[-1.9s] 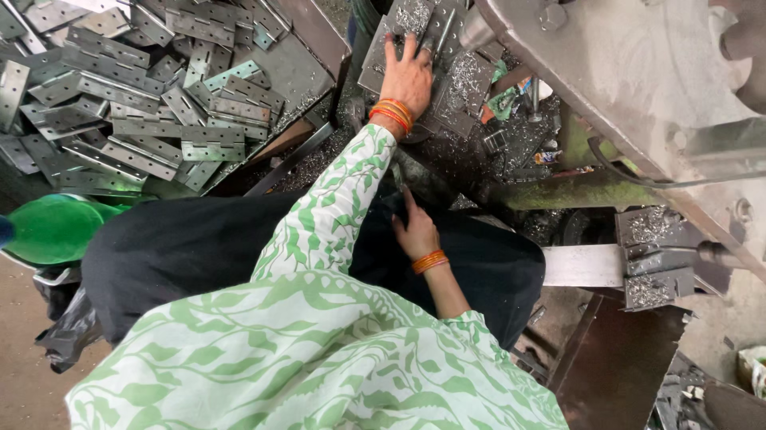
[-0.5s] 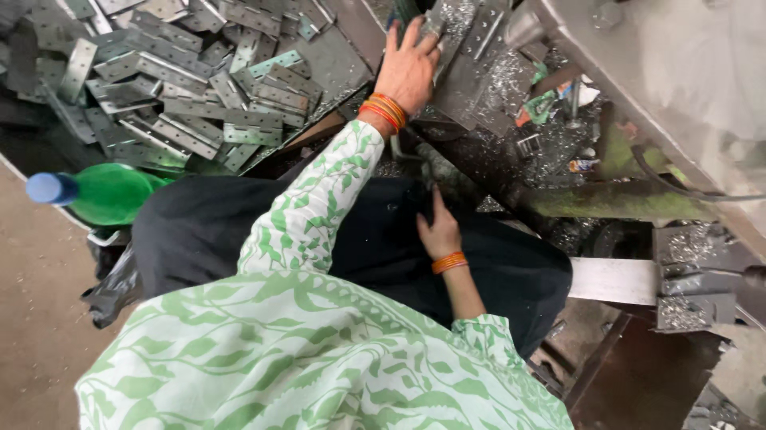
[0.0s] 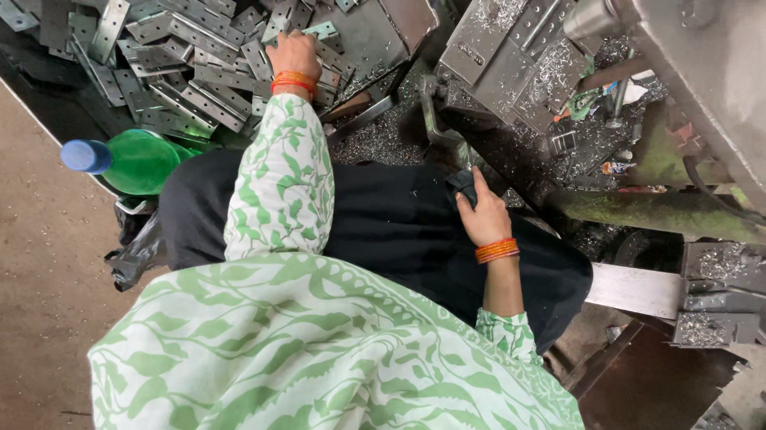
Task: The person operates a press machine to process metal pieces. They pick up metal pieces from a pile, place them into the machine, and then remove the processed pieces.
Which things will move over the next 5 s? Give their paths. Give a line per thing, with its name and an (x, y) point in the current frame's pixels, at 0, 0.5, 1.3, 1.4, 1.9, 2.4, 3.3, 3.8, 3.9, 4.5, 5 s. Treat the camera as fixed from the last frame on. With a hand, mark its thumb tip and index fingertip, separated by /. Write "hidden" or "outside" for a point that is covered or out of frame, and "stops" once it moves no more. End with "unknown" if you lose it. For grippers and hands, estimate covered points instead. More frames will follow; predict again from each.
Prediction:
steel hinge: (318, 81) (318, 55) (554, 62) (558, 63) (557, 54) (570, 22) (582, 14) (572, 30) (574, 21) (576, 15) outside
metal lever with cloth-wrapped handle: (458, 155) (468, 151) (485, 150) (484, 147) (487, 147) (489, 138) (482, 148) (466, 160) (477, 152) (465, 156) (465, 155)
left hand: (306, 59)/(307, 46) (310, 57)/(321, 32) (496, 82)/(505, 58) (483, 98)/(492, 74) (497, 86)/(498, 77) (501, 68)/(501, 66) (496, 79)/(500, 69) (502, 70)/(507, 55) (503, 64)/(509, 51) (508, 57)/(514, 45) (515, 51)/(517, 41)
right hand: (458, 194)/(477, 164) (462, 192)/(480, 161) (465, 185)/(486, 156) (464, 185)/(484, 156) (465, 185)/(486, 153) (471, 178)/(490, 150) (465, 187)/(487, 159) (446, 200)/(472, 169) (457, 191)/(482, 161) (447, 197)/(474, 168) (445, 198)/(470, 168)

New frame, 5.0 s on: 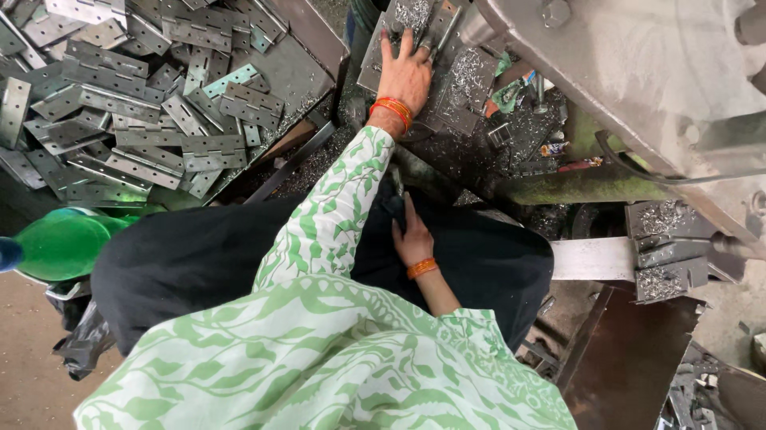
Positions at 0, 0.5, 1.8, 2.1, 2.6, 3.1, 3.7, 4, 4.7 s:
steel hinge: (444, 33) (429, 48) (431, 95) (421, 97) (426, 78) (432, 62) (438, 51) (437, 44) (439, 38)
metal lever with cloth-wrapped handle: (396, 180) (405, 170) (414, 174) (414, 174) (402, 180) (404, 174) (403, 174) (399, 178) (396, 185)
left hand: (422, 76)/(422, 66) (411, 90)/(412, 78) (399, 79)/(391, 47) (414, 128)/(413, 107) (415, 109)/(413, 96) (416, 95)/(417, 83) (419, 84)/(418, 76) (422, 88)/(421, 78) (418, 79)/(419, 67)
right hand: (393, 221)/(408, 188) (403, 205)/(419, 176) (449, 125)/(457, 111) (428, 140)/(428, 117) (393, 223)/(413, 190) (402, 215)/(420, 182) (404, 213)/(419, 181) (394, 220)/(413, 184) (394, 226)/(413, 191)

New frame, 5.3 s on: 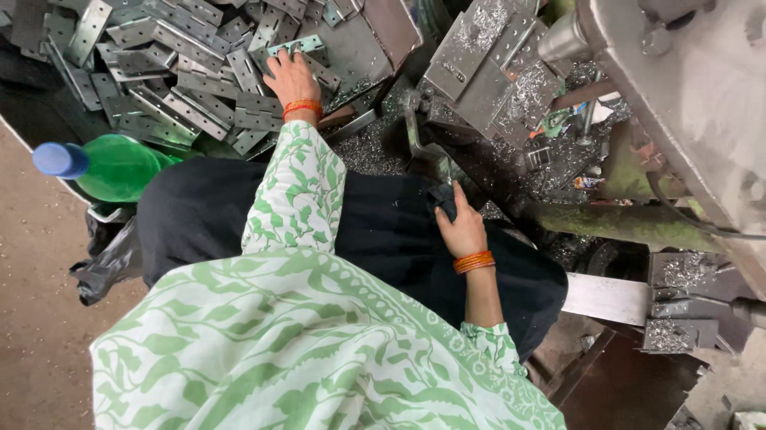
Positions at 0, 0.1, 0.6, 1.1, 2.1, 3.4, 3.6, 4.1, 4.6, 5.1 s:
steel hinge: (314, 72) (316, 71) (388, 38) (510, 86) (514, 66) (529, 47) (531, 44) (523, 51) (508, 80) (500, 96)
metal lever with cloth-wrapped handle: (440, 170) (442, 166) (452, 164) (459, 164) (458, 168) (455, 167) (449, 169) (457, 162) (461, 158) (460, 154)
left hand: (300, 74)/(296, 56) (301, 74)/(296, 52) (370, 37)/(395, 23) (469, 135)/(487, 118) (484, 102)/(485, 88) (490, 85)/(494, 72) (493, 80)/(495, 70) (491, 89)/(487, 80) (476, 113)/(480, 90) (465, 122)/(473, 106)
right hand: (437, 209)/(456, 178) (437, 208)/(456, 178) (442, 206)/(463, 175) (446, 203)/(468, 172) (443, 206)/(468, 175) (443, 208)/(466, 177) (436, 211)/(457, 180) (449, 197)/(468, 169) stops

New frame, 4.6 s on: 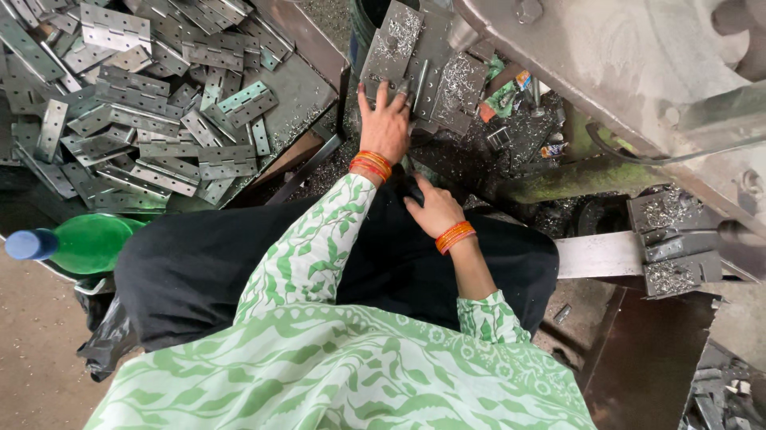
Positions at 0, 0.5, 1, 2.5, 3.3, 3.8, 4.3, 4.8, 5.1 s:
steel hinge: (419, 87) (412, 104) (443, 99) (421, 80) (430, 67) (432, 62) (431, 55) (438, 47) (430, 36)
metal lever with cloth-wrapped handle: (407, 166) (405, 163) (411, 174) (409, 172) (406, 171) (407, 173) (404, 179) (401, 185) (397, 181)
left hand: (409, 122)/(406, 101) (399, 133)/(402, 117) (407, 104)/(411, 94) (416, 113)/(410, 103) (415, 103)/(416, 93) (417, 89)/(416, 80) (412, 98)/(415, 85) (418, 94)/(418, 84) (354, 92)/(349, 69)
right hand: (405, 199)/(415, 170) (404, 199)/(415, 170) (465, 117)/(477, 99) (409, 207)/(421, 171) (409, 210)/(420, 180) (409, 209)/(418, 180) (404, 215)/(414, 183) (396, 224)/(407, 193) (405, 218)/(415, 189)

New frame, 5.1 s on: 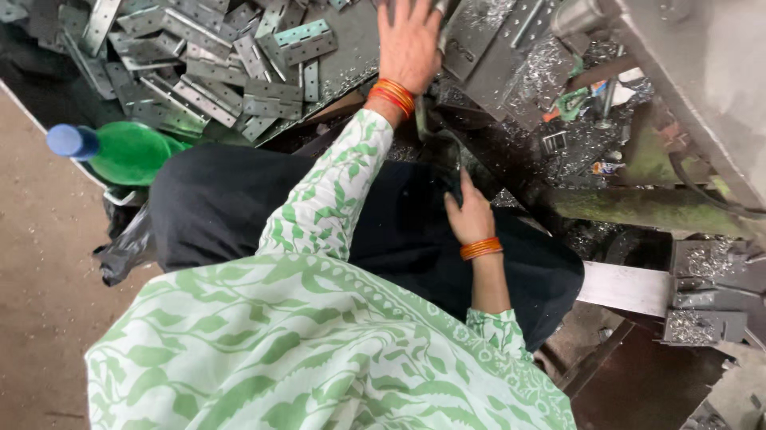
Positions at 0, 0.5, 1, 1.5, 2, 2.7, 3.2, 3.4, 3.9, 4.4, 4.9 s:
greenish shiny steel hinge: (305, 42) (299, 38) (320, 26) (398, 14) (481, 58) (493, 51) (499, 49) (509, 47) (518, 45) (517, 39) (527, 37)
metal lever with cloth-wrapped handle: (451, 155) (440, 151) (448, 151) (457, 146) (461, 146) (460, 148) (461, 151) (461, 148) (470, 144) (453, 150) (450, 160)
left hand: (433, 46)/(435, 18) (292, 51)/(279, 34) (313, 30)/(277, 11) (387, 26)/outside (476, 110)/(496, 97) (472, 88)/(486, 76) (482, 83)/(483, 68) (487, 83)/(488, 62) (492, 81)/(489, 67) (493, 78)/(493, 66) (501, 63)/(500, 53)
right hand: (448, 196)/(466, 168) (445, 194)/(462, 163) (447, 193)/(464, 161) (451, 187)/(467, 158) (454, 182)/(470, 154) (453, 184)/(470, 155) (452, 190)/(474, 158) (450, 190)/(474, 158) (457, 184)/(482, 149) (439, 191)/(467, 158) (436, 200)/(462, 169)

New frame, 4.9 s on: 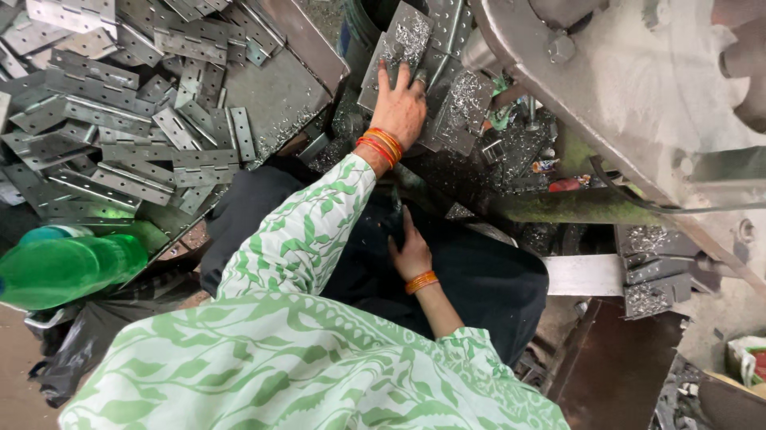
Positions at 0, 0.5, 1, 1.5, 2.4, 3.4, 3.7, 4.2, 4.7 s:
greenish shiny steel hinge: (433, 79) (437, 65) (440, 54) (444, 52) (418, 125) (425, 102) (424, 94) (425, 91) (430, 88)
metal lever with cloth-wrapped handle: (394, 198) (391, 198) (403, 181) (401, 187) (413, 186) (411, 180) (404, 187) (410, 182) (406, 190)
left hand: (416, 106)/(413, 96) (418, 96)/(414, 89) (421, 97)/(422, 82) (425, 94)/(425, 75) (415, 147)/(420, 131) (409, 134)/(409, 116) (415, 124)/(411, 112) (413, 124)/(409, 114) (414, 121)/(411, 108)
right hand: (390, 239)/(407, 205) (384, 240)/(403, 204) (401, 222)/(418, 186) (398, 235)/(414, 195) (413, 213)/(428, 179) (423, 169)/(433, 142) (399, 234)/(418, 196) (406, 221)/(423, 184) (401, 230)/(419, 193)

